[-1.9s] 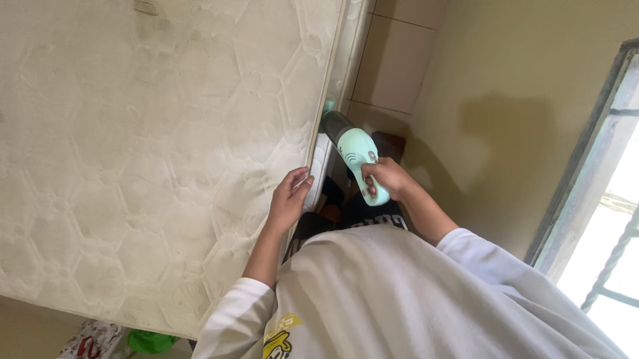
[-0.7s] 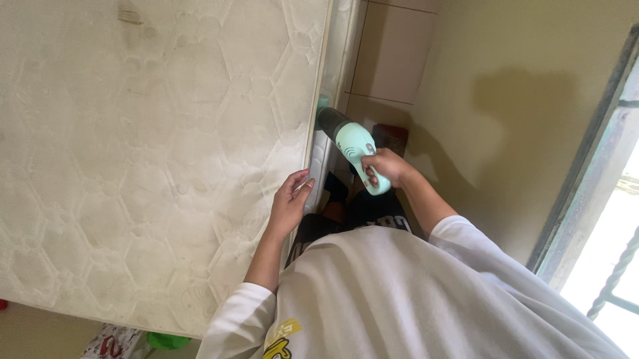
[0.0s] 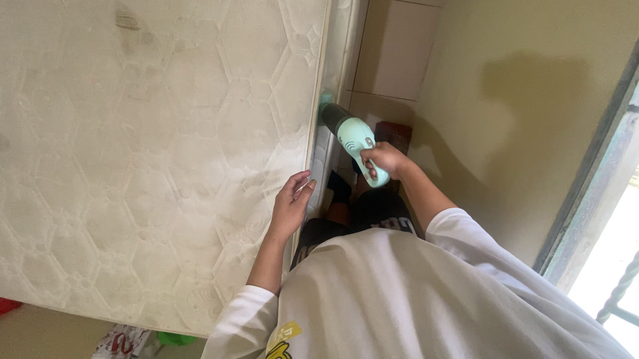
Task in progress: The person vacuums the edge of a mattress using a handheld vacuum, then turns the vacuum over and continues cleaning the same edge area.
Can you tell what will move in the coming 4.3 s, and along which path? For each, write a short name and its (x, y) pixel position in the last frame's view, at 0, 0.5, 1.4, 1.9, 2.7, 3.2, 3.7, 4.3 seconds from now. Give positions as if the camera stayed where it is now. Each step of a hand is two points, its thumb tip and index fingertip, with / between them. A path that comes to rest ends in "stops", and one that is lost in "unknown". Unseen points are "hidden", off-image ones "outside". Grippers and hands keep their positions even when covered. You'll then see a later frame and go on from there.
mint green handheld vacuum: (355, 139) (357, 136) (358, 134) (354, 145) (351, 164) (350, 173) (350, 179) (354, 180)
left hand: (312, 185)/(309, 173) (314, 184)/(311, 173) (315, 184)/(311, 173) (315, 189)/(311, 177) (305, 196)/(303, 183) (304, 198)/(303, 185) (307, 202)/(307, 189) (309, 203)/(307, 191)
right hand: (362, 159)/(366, 161) (365, 156)/(369, 159) (368, 151)/(372, 154) (362, 161)/(366, 164) (363, 185)/(365, 189) (361, 196)/(364, 197) (361, 204)/(364, 206) (369, 205)/(373, 206)

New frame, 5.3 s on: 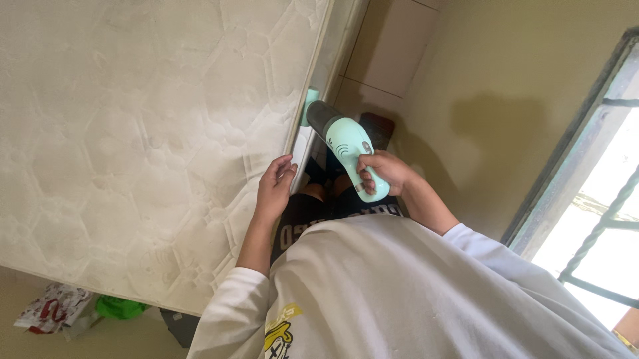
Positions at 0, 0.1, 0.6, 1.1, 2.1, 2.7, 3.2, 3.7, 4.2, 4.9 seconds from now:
mint green handheld vacuum: (346, 143) (347, 142) (344, 144) (344, 153) (333, 151) (329, 147) (331, 145) (347, 151) (332, 173) (325, 177)
left hand: (293, 167)/(292, 156) (296, 167)/(294, 156) (290, 168)/(288, 156) (287, 175)/(286, 163) (281, 182)/(280, 169) (277, 185)/(276, 174) (279, 187)/(278, 175) (294, 168)/(295, 158) (258, 107)/(252, 105) (251, 118)/(244, 107)
right hand: (359, 166)/(362, 170) (360, 164)/(364, 168) (357, 165)/(362, 171) (356, 176)/(361, 181) (341, 172)/(346, 177) (333, 167)/(338, 168) (335, 161)/(341, 166) (359, 181)/(361, 185) (372, 216)/(370, 212) (366, 219)/(365, 216)

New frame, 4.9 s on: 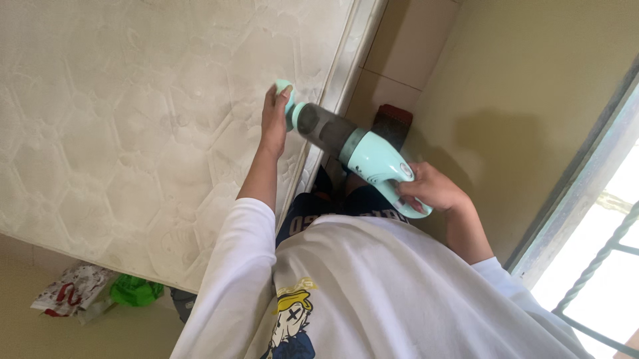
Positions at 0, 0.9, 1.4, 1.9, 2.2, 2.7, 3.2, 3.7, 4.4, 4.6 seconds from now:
mint green handheld vacuum: (357, 150) (360, 134) (361, 136) (360, 137) (358, 131) (358, 130) (359, 136) (356, 137) (352, 143) (348, 140)
left hand: (285, 90)/(276, 82) (285, 151)/(291, 146) (291, 152)/(299, 147) (287, 154)/(296, 150) (289, 154)/(296, 150) (289, 150)/(296, 148) (290, 153)/(298, 150) (286, 154)/(295, 151) stops
right hand: (400, 191)/(398, 189) (366, 161)/(368, 163) (369, 162)/(370, 165) (367, 162)/(368, 164) (363, 154)/(364, 156) (363, 150)/(366, 153) (365, 157)/(367, 158) (360, 157)/(362, 160) (356, 163)/(358, 166) (350, 160)/(351, 161)

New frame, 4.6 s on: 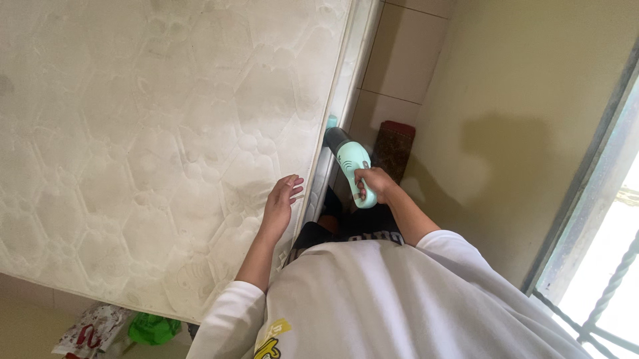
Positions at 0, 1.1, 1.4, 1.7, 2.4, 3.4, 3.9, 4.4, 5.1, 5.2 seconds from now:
mint green handheld vacuum: (351, 160) (350, 178) (347, 180) (348, 185) (350, 185) (355, 184) (354, 186) stops
left hand: (289, 179)/(298, 176) (279, 193)/(290, 187) (277, 197)/(288, 190) (279, 200)/(290, 193) (289, 202)/(299, 196) (299, 202)/(308, 196) (290, 210)/(302, 203) (289, 212)/(300, 208) stops
right hand: (355, 179)/(357, 180) (358, 198)/(359, 201) (352, 200)/(354, 201) (355, 205)/(357, 208) (358, 206)/(358, 207) (365, 205)/(368, 207) (365, 207)/(368, 209) (358, 208)/(360, 210) (354, 204)/(358, 207) (359, 207)/(362, 211)

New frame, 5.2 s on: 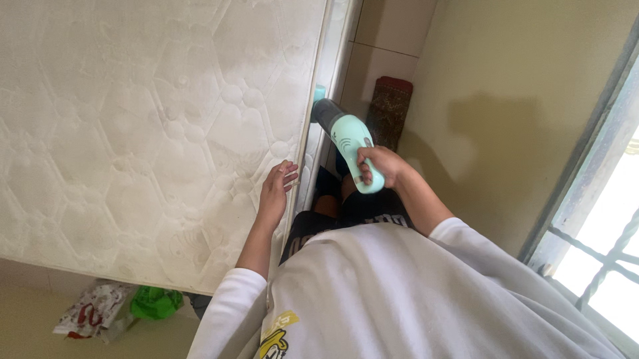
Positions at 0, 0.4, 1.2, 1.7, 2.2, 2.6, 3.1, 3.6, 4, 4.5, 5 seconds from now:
mint green handheld vacuum: (348, 137) (346, 133) (347, 136) (353, 139) (350, 137) (346, 142) (347, 143) (346, 151) (350, 157) (352, 164) (351, 167)
right hand: (358, 157)/(362, 162) (351, 153)/(355, 156) (351, 153)/(355, 155) (366, 160)/(366, 161) (360, 157)/(360, 159) (353, 163)/(354, 164) (354, 162)/(355, 163) (353, 172)/(353, 174) (360, 181)/(358, 181) (362, 190)/(364, 192) (364, 192)/(365, 193)

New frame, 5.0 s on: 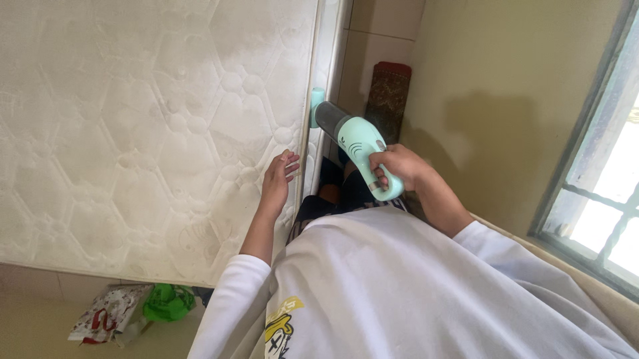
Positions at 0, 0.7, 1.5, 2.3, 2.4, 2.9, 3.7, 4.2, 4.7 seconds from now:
mint green handheld vacuum: (356, 141) (349, 133) (346, 126) (345, 127) (349, 126) (356, 110) (314, 85) (267, 75) (224, 8)
left hand: (282, 155)/(293, 153) (286, 158)/(297, 156) (279, 163)/(290, 162) (278, 164)/(289, 162) (278, 162)/(289, 160) (288, 164)/(298, 159) (268, 93)/(284, 95) (232, 87)/(241, 89) (193, 8)/(193, 18)
right hand: (371, 165)/(372, 166) (360, 153)/(362, 155) (355, 143)/(357, 145) (353, 140)/(355, 143) (357, 142)/(358, 145) (383, 142)/(388, 146) (363, 96)/(375, 94) (301, 46)/(329, 55) outside/(208, 8)

